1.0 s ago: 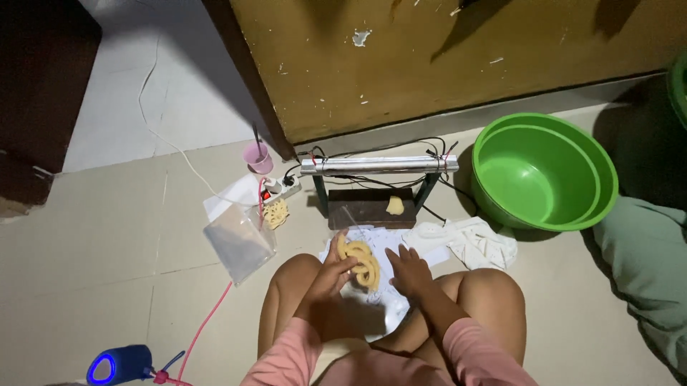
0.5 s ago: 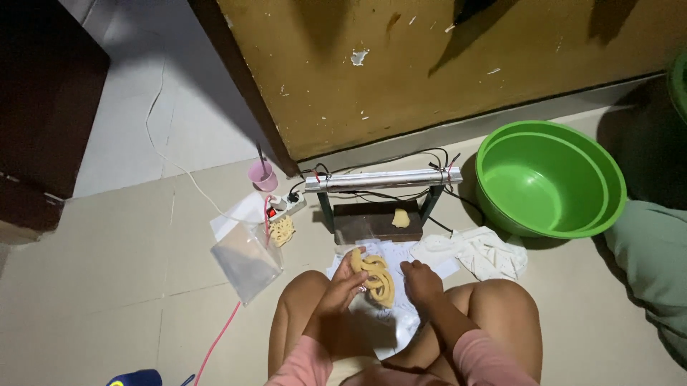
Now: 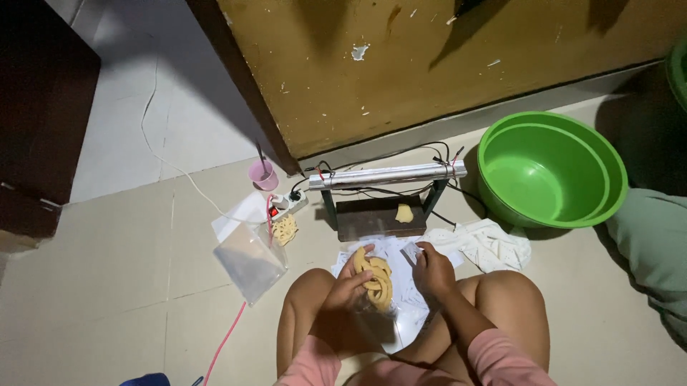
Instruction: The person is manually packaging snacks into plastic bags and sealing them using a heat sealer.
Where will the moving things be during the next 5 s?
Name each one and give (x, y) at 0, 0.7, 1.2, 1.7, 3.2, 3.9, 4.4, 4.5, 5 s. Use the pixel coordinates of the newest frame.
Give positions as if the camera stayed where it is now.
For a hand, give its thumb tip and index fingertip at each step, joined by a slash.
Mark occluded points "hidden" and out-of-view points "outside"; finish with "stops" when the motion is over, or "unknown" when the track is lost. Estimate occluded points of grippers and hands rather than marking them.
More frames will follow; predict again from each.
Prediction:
clear plastic bag of yellow snacks: (376, 281) (387, 288) (416, 315) (406, 300) (415, 304) (421, 313) stops
small white paper label: (411, 253) (425, 251) (464, 252) (452, 235) (429, 291) (429, 285) (431, 288) (432, 285) (424, 295)
left hand: (374, 276)/(372, 247) (394, 301)/(390, 260) (420, 332)/(422, 300) (410, 315)/(410, 279) (415, 323)/(416, 281) (420, 329)/(425, 287) (416, 330)/(425, 289) (413, 325)/(421, 286) (424, 332)/(408, 279)
right hand: (421, 256)/(417, 249) (433, 247)/(428, 242) (486, 261)/(471, 253) (467, 248)/(457, 240) (432, 288)/(426, 282) (431, 305)/(435, 313) (426, 307)/(417, 305) (428, 302)/(420, 299) (434, 286)/(429, 279)

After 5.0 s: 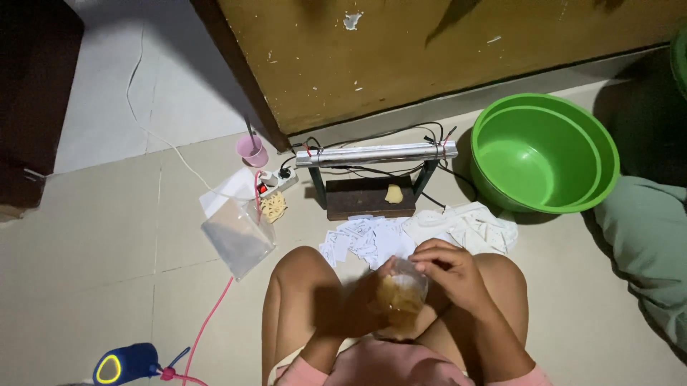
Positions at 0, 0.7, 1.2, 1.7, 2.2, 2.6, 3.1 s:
clear plastic bag of yellow snacks: (401, 297) (395, 237) (395, 249) (386, 220) (398, 220) (389, 231) (383, 216)
left hand: (403, 311)/(391, 259) (372, 237)/(373, 226) (362, 219)/(366, 226) (366, 213)/(351, 181) (389, 249)/(382, 240) (370, 207)/(367, 207) (374, 207)/(371, 200)
right hand: (415, 267)/(411, 260) (430, 236)/(432, 230) (446, 209)/(443, 216) (431, 203)/(435, 181) (436, 225)/(439, 222) (439, 195)/(439, 201) (407, 206)/(412, 191)

